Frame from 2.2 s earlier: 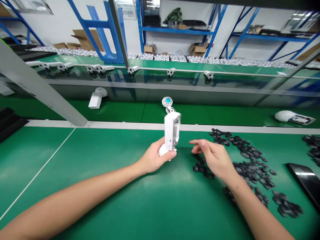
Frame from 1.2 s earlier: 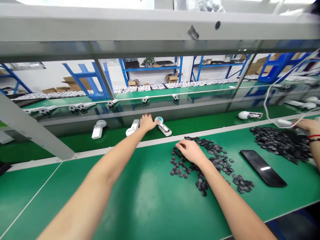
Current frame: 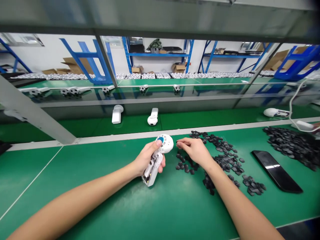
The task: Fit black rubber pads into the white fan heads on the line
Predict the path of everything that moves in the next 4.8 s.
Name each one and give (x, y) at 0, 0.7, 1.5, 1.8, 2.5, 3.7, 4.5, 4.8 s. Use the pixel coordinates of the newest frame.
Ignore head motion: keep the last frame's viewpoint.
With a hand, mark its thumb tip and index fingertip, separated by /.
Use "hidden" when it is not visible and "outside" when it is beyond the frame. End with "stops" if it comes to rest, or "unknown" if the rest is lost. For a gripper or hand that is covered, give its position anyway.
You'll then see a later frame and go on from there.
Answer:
white handheld fan: (157, 159) (156, 166) (157, 164) (158, 162) (154, 164) (162, 146) (165, 148) (165, 147)
black rubber pad: (178, 143) (165, 155) (169, 152) hidden hidden hidden hidden hidden
left hand: (162, 141)/(164, 149) (166, 146)/(163, 142) (172, 154)/(167, 144) (169, 151)/(165, 141) (166, 150)/(165, 144) (178, 161)/(168, 137) (178, 161)/(171, 140) (177, 160)/(170, 139)
right hand: (179, 144)/(176, 144) (166, 155)/(169, 158) (169, 153)/(172, 157) (172, 153)/(171, 155) (176, 158)/(176, 161) (168, 154)/(173, 156) (170, 153)/(176, 159) (171, 152)/(177, 158)

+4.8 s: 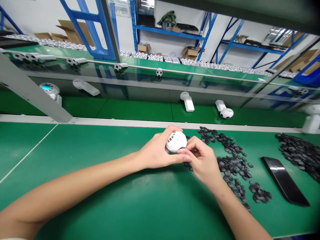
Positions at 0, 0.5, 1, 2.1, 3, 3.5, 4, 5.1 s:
white handheld fan: (176, 143) (173, 141) (169, 143) (167, 138) (163, 134) (159, 127) (166, 130) (169, 136)
black rubber pad: hidden hidden (186, 141) (171, 151) hidden hidden hidden hidden
black rubber pad: hidden hidden hidden hidden hidden (178, 144) (171, 148) hidden
left hand: (188, 159)/(181, 134) (185, 152)/(179, 139) (178, 158)/(174, 129) (179, 162)/(171, 135) (169, 141)/(169, 130) (171, 149)/(165, 133) (175, 160)/(176, 140) (173, 149)/(174, 138)
right hand: (181, 149)/(187, 156) (185, 150)/(183, 151) (186, 142)/(186, 144) (171, 154)/(176, 158) (186, 148)/(186, 148) (180, 144)/(178, 145) (170, 151)/(173, 152) (190, 141)/(188, 140)

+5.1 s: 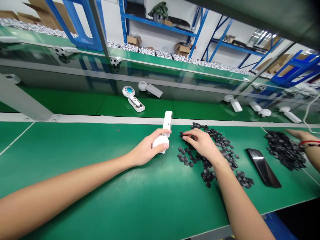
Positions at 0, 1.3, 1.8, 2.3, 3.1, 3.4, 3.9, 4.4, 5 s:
white handheld fan: (165, 132) (170, 133) (171, 133) (161, 126) (127, 94) (125, 99) (139, 97) stops
white handheld fan: (134, 99) (134, 99) (134, 99) (134, 99) (134, 99) (134, 99) (183, 101) (146, 130) (150, 135)
left hand: (169, 145)/(170, 134) (169, 154)/(172, 137) (175, 154)/(171, 140) (167, 141)/(166, 136) (133, 102)/(128, 104) (129, 104)/(124, 102) (144, 117)/(142, 105) (157, 121)/(158, 129) (155, 120)/(159, 143)
right hand: (184, 137)/(183, 135) (166, 147)/(170, 149) (165, 148)/(175, 151) (184, 133)/(176, 140) (184, 134)/(181, 138) (189, 127)/(186, 126) (179, 108)/(180, 111) (190, 128)/(188, 128) (183, 130)/(180, 133)

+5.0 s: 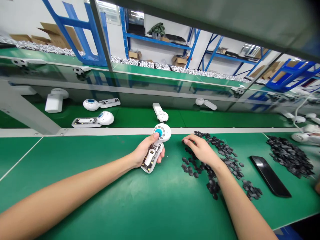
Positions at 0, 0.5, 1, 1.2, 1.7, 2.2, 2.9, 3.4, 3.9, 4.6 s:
white handheld fan: (155, 147) (153, 151) (156, 158) (157, 161) (159, 159) (155, 159) (157, 160) (159, 161) (159, 163) (167, 148)
black rubber pad: (183, 141) (173, 151) (171, 149) (168, 151) (169, 147) (168, 147) (166, 150) (167, 150) (165, 149) hidden
black rubber pad: hidden hidden hidden hidden hidden hidden hidden hidden (191, 136) (174, 151)
left hand: (159, 132)/(163, 154) (162, 135)/(162, 134) unknown
right hand: (185, 140)/(182, 143) (175, 152)/(174, 154) (171, 151)/(172, 155) (169, 151)/(170, 155) (170, 149)/(169, 152) (167, 149)/(169, 138) (185, 142)/(179, 137) (191, 147)/(189, 146) (190, 136)/(190, 140) (172, 152)/(175, 156)

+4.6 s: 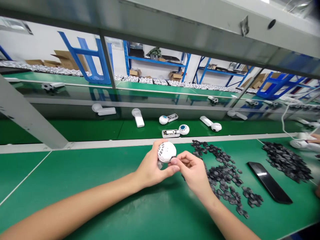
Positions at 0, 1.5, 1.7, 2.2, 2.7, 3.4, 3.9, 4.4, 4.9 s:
black rubber pad: hidden hidden hidden hidden hidden (178, 158) (170, 161) (170, 162) hidden
left hand: (177, 167)/(167, 141) (179, 173)/(172, 145) (180, 179)/(174, 148) (180, 174)/(174, 146) (177, 165)/(174, 142) (170, 162)/(167, 144) (176, 172)/(169, 147) (176, 170)/(170, 149) (168, 155)/(167, 144)
right hand: (172, 159)/(174, 163) (169, 162)/(171, 144) (169, 166)/(171, 144) (175, 158)/(172, 145) (188, 157)/(190, 160) (179, 157)/(181, 163) (168, 163)/(174, 169) (170, 163)/(176, 170) (186, 166)/(186, 167)

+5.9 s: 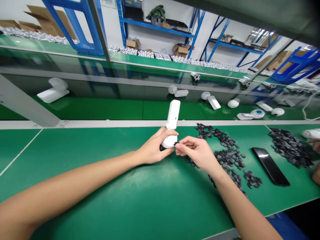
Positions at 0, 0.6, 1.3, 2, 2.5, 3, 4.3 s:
white handheld fan: (171, 125) (174, 128) (170, 130) (169, 121) (182, 131) (185, 133) (121, 94)
left hand: (172, 150)/(179, 136) (180, 156)/(178, 142) (173, 140)/(173, 138) (173, 143)/(171, 130) (172, 152)/(177, 135) (183, 156)/(178, 137) (129, 98)/(119, 98)
right hand: (177, 146)/(178, 148) (172, 149)/(177, 154) (188, 156)/(192, 156) (184, 151)/(186, 156) (176, 145)/(177, 145) (171, 147)/(174, 148) (190, 165)/(191, 160)

